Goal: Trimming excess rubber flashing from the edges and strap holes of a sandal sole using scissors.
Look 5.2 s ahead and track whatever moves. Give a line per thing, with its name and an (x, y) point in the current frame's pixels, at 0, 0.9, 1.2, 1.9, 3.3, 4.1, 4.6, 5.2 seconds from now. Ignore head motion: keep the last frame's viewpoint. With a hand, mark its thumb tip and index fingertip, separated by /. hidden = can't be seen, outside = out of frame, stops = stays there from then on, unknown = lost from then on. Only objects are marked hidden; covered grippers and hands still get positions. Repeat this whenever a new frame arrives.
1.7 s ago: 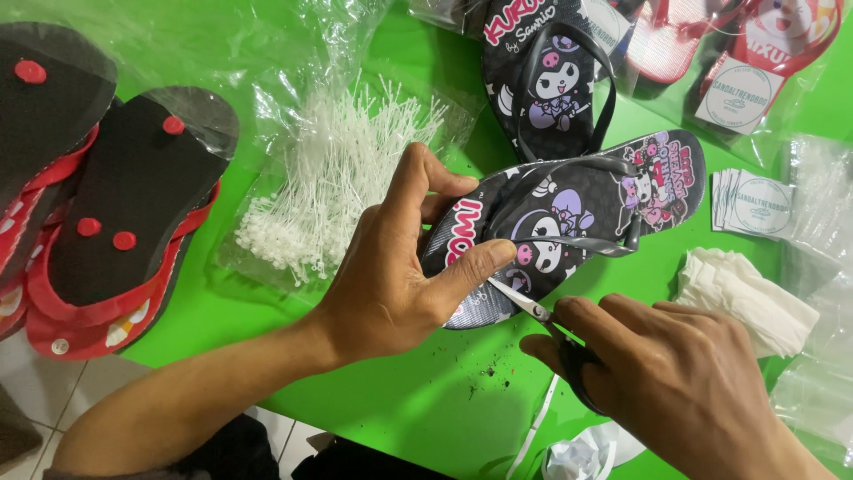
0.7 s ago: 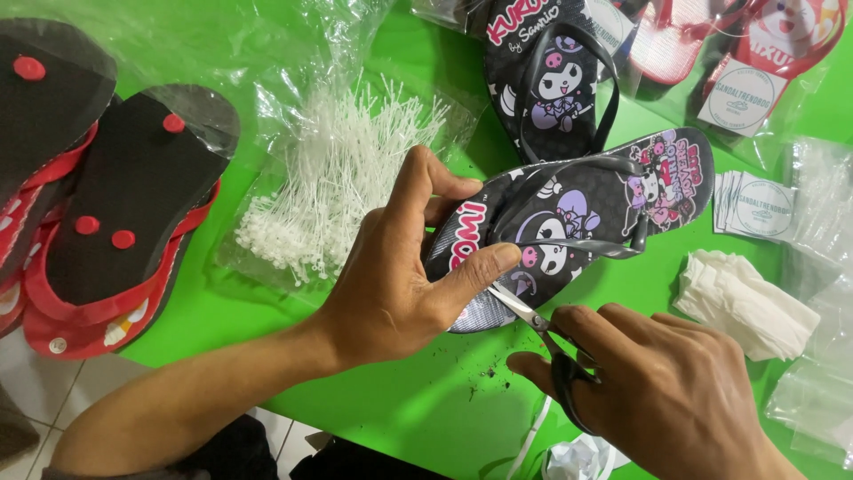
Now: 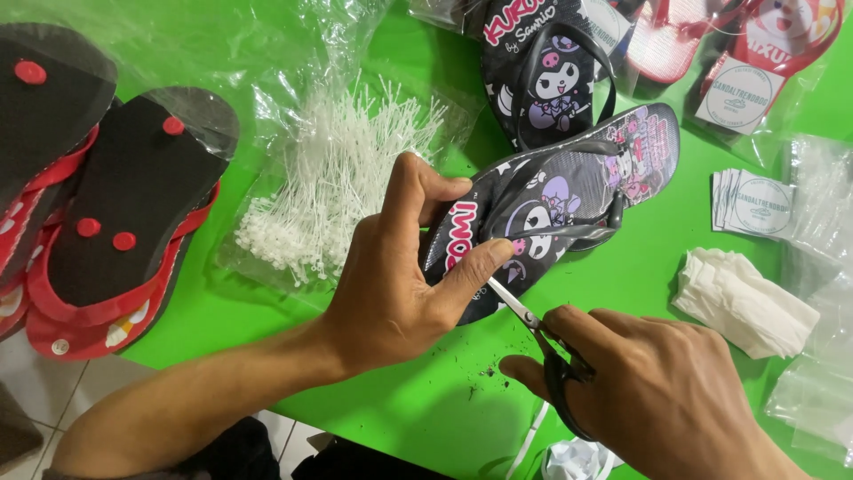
black cartoon-print flip-flop: (554, 208) (557, 194) (561, 193) (568, 187) (565, 180) (557, 172) (555, 179) (558, 184)
black-handled scissors: (544, 336) (538, 332) (539, 336) (536, 337) (534, 339) (545, 320) (540, 312) (544, 310)
left hand: (510, 252)/(451, 203) (501, 252)/(450, 194) (501, 253)/(449, 196) (499, 243)/(447, 193) (495, 233)/(440, 189) stops
right hand: (505, 370)/(551, 342) (502, 360)/(551, 339) (498, 375)/(550, 341) (490, 376)/(543, 342) (480, 377)/(545, 372) (503, 351)/(555, 321) (503, 321)/(552, 312) (516, 318)/(570, 330)

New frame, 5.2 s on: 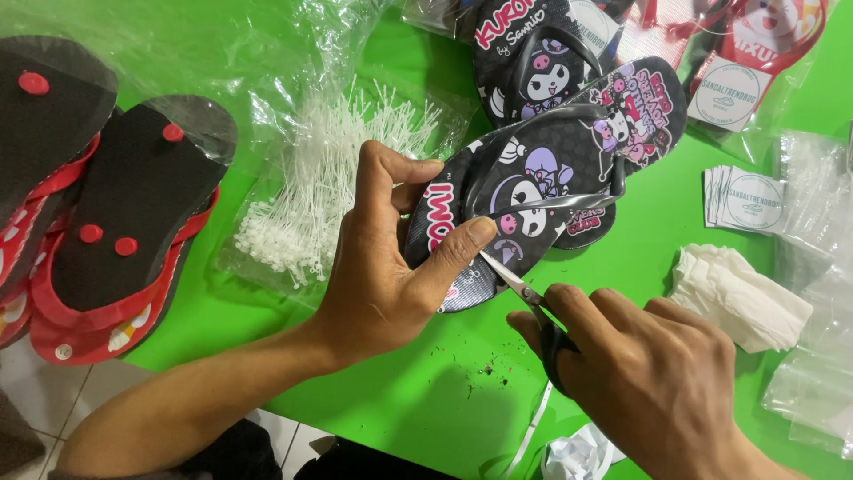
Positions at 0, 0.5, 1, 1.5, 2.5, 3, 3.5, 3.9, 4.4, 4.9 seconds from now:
black cartoon-print flip-flop: (546, 181) (545, 173) (539, 174) (561, 174) (583, 178) (586, 183) (587, 206) (586, 183) (529, 220) (524, 230)
black-handled scissors: (538, 307) (584, 351) (623, 333) (601, 305) (662, 332) outside (840, 259) outside (748, 244) (726, 255)
left hand: (485, 228)/(432, 183) (454, 202)/(433, 160) (450, 220)/(442, 170) (487, 277)/(475, 213) (484, 268)/(470, 252) (441, 216)/(452, 203) (415, 186)/(441, 226) (391, 190)/(410, 200) (433, 202)/(427, 149) (426, 183)/(432, 141)
right hand: (511, 315)/(565, 326) (545, 399)/(569, 332) (566, 356)/(606, 303) (529, 311)/(561, 264) (569, 320)/(616, 280) (780, 220)/outside (719, 274)/(785, 208) (800, 228)/(780, 216) (705, 252)/(684, 260) (679, 272)/(668, 276)

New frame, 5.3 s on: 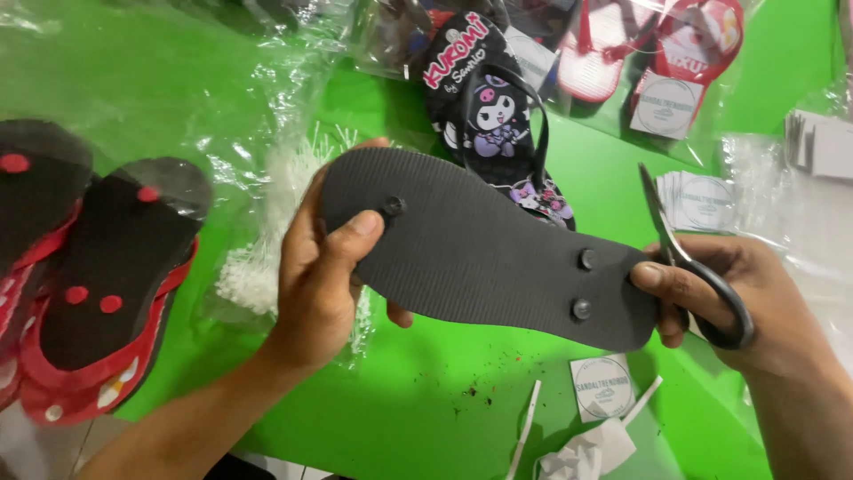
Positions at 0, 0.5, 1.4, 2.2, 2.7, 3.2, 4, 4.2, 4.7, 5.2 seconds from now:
black cartoon-print flip-flop: (482, 253) (487, 275) (431, 403) (422, 411) stops
black-handled scissors: (677, 256) (669, 317) (581, 370) (551, 364) (550, 367) stops
left hand: (369, 221)/(386, 158) (379, 231)/(405, 207) (487, 357)/(480, 349) (482, 360)/(458, 359) (490, 371)/(460, 359) (484, 371)/(444, 359) (488, 365)/(450, 360) stops
right hand: (638, 277)/(628, 279) (629, 353)/(631, 356) (553, 397)/(565, 351) (525, 393)/(543, 345) (525, 379)/(553, 350) (524, 387)/(552, 356) (525, 391)/(555, 357) (521, 398)/(555, 360) (529, 381)/(556, 357) (524, 382)/(557, 359)

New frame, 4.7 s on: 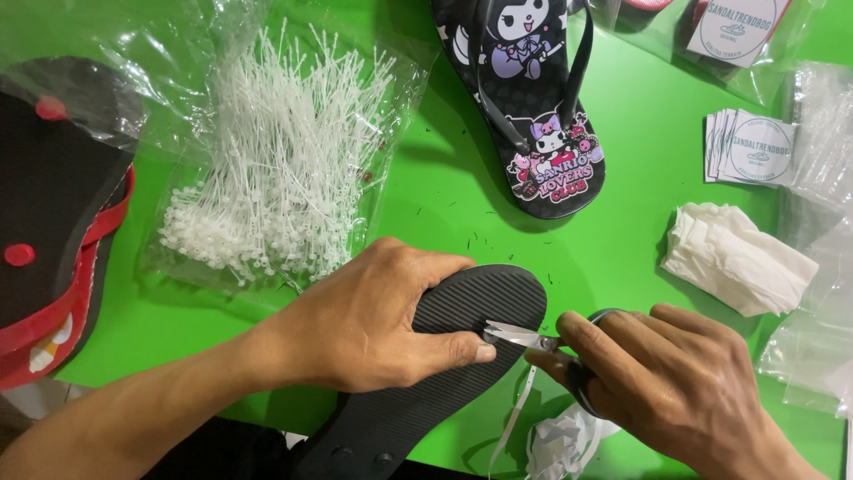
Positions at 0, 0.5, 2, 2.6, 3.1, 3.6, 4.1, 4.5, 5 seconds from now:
black cartoon-print flip-flop: (413, 399) (411, 399) (414, 400) (418, 402) (423, 407) stops
left hand: (499, 347)/(448, 339) (495, 347)/(444, 338) (497, 347)/(449, 338) (484, 327)/(455, 332) (489, 321)/(471, 335) (493, 322)/(490, 328) (497, 320)/(498, 322) (497, 321)/(501, 318) (493, 312)/(491, 318)
right hand: (537, 359)/(570, 334) (531, 361)/(571, 337) (528, 366)/(567, 340) (534, 348)/(574, 322) (562, 326)/(579, 310) (564, 330)/(579, 314) (540, 351)/(581, 330) (555, 337)/(584, 325) (543, 337)/(583, 324)

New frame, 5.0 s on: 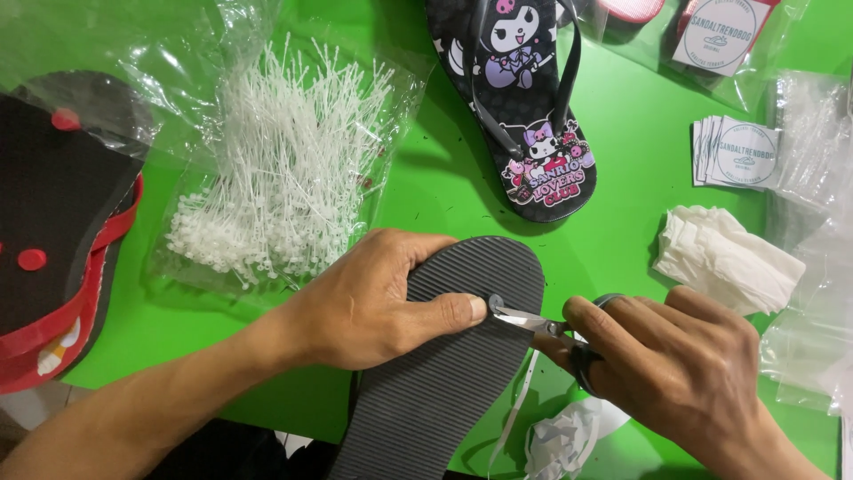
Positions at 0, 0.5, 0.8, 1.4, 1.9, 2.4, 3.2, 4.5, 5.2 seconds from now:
black cartoon-print flip-flop: (426, 400) (435, 396) (438, 404) (437, 410) (435, 414) (441, 399) (449, 376) (455, 402) (444, 401)
black-handled scissors: (562, 332) (568, 321) (567, 311) (562, 309) (561, 318) (587, 332) (601, 293) (533, 285) (579, 290)
left hand: (488, 308)/(486, 314) (485, 299)/(493, 296) (477, 286)/(515, 232) (480, 294)/(509, 287) (483, 294)/(510, 292) (485, 299)/(516, 275) (497, 310)/(485, 318) (473, 274)/(517, 243) (485, 273)/(510, 290)
right hand: (538, 335)/(576, 321) (538, 333)/(575, 316) (548, 308)/(580, 303) (561, 295)/(580, 292) (546, 315)/(569, 304) (538, 360)/(562, 314) (539, 331)/(543, 307) (522, 255)/(501, 245) (583, 288)/(576, 249)

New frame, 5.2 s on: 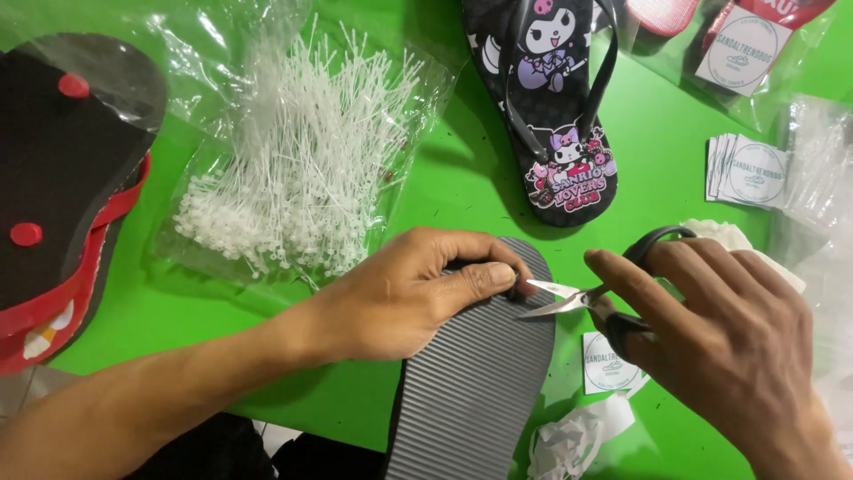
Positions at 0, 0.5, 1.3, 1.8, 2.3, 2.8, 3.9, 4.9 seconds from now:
black cartoon-print flip-flop: (467, 403) (469, 401) (453, 406) stops
black-handled scissors: (596, 296) (593, 288) (586, 302) (581, 302) (579, 303) (579, 304) (579, 302) (581, 318)
left hand: (514, 275)/(535, 294) (518, 291)/(531, 283) (521, 285)/(497, 291) (517, 277)/(487, 289) (514, 275)/(486, 286) (516, 273)/(492, 276) (513, 267)/(485, 282) (520, 276)/(495, 289)
right hand: (598, 294)/(596, 255) (604, 269)/(596, 245) (588, 300)/(592, 260) (559, 308)/(591, 275) (559, 313)/(589, 280) (567, 313)/(594, 287) (556, 314)/(593, 286) (560, 367)/(563, 307)

